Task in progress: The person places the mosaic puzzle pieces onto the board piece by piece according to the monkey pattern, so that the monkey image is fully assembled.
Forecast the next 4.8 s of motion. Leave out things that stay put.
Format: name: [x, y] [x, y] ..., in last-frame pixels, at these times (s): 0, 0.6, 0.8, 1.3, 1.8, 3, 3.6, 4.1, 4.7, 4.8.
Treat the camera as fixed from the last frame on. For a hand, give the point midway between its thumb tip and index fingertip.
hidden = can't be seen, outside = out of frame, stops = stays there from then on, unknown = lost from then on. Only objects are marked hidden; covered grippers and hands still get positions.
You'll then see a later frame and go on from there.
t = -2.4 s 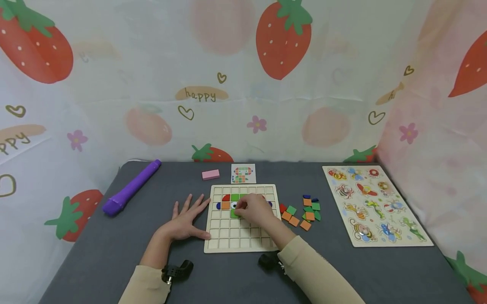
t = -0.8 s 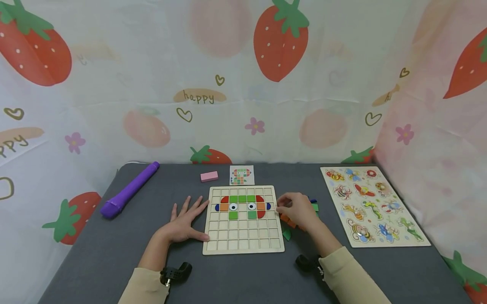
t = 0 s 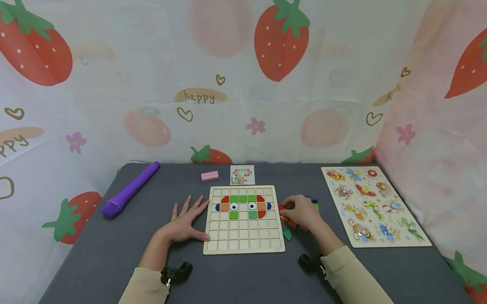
red quarter-circle tile: [282, 208] [282, 203] [276, 200] [261, 201] [245, 205] [225, 214] stops
right hand: [276, 205] [276, 201] [271, 199] [257, 199] [242, 202] [224, 208] [234, 202] [253, 202] [280, 202] [281, 202]

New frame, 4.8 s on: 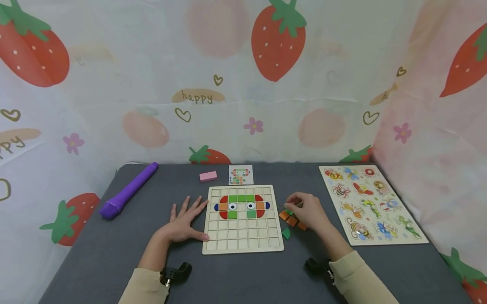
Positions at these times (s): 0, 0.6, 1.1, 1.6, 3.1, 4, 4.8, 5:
orange square tile: [284, 216] [283, 215] [284, 214] [286, 213] [233, 225] stops
right hand: [279, 201] [279, 210] [277, 210] [279, 209] [230, 218] [261, 207] [283, 216] [283, 216]

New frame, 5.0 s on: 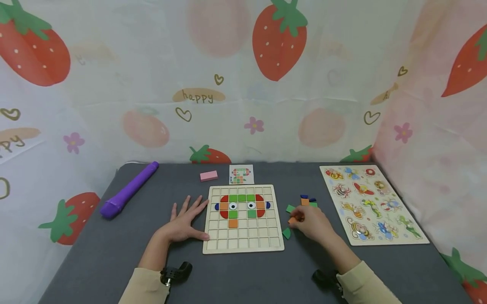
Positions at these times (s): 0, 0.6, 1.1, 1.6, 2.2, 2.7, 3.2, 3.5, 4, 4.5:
orange square tile: [292, 221] [292, 218] [272, 209] [250, 215] [242, 224] stops
right hand: [283, 215] [283, 216] [267, 207] [246, 209] [239, 216] [245, 215] [265, 211] [278, 211] [293, 216] [296, 222]

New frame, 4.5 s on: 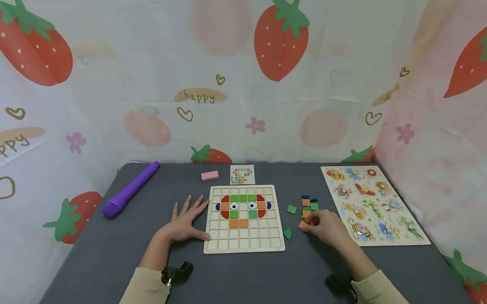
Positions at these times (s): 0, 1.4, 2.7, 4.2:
orange square tile: [303, 225] [255, 227] [244, 232] [244, 232]
right hand: [297, 222] [252, 218] [251, 218] [297, 210]

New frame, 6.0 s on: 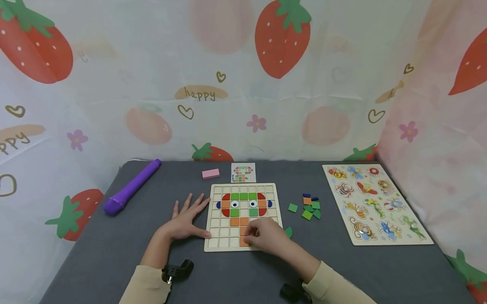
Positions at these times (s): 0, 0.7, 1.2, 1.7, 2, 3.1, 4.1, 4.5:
green square tile: [293, 207] [293, 207] [293, 207] [292, 208] [286, 203] [246, 215] [234, 231] [235, 231]
right hand: [242, 233] [257, 221] [273, 207] [282, 203] [280, 201] [242, 211] [231, 225] [239, 217]

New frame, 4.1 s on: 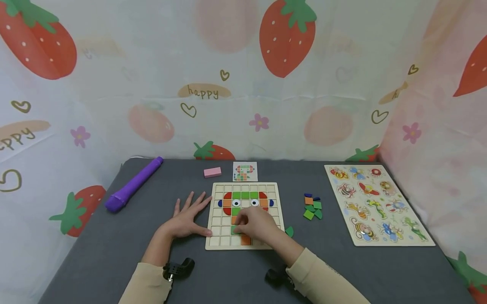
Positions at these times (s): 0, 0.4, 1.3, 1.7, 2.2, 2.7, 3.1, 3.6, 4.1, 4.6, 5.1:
green square tile: [317, 204] [317, 204] hidden hidden [317, 205] [316, 207] [310, 209] [301, 210] [283, 211] [258, 218] [238, 235]
right hand: [232, 224] [241, 215] [286, 199] [299, 197] [305, 200] [305, 199] [301, 198] [292, 200] [276, 202] [255, 212] [237, 227]

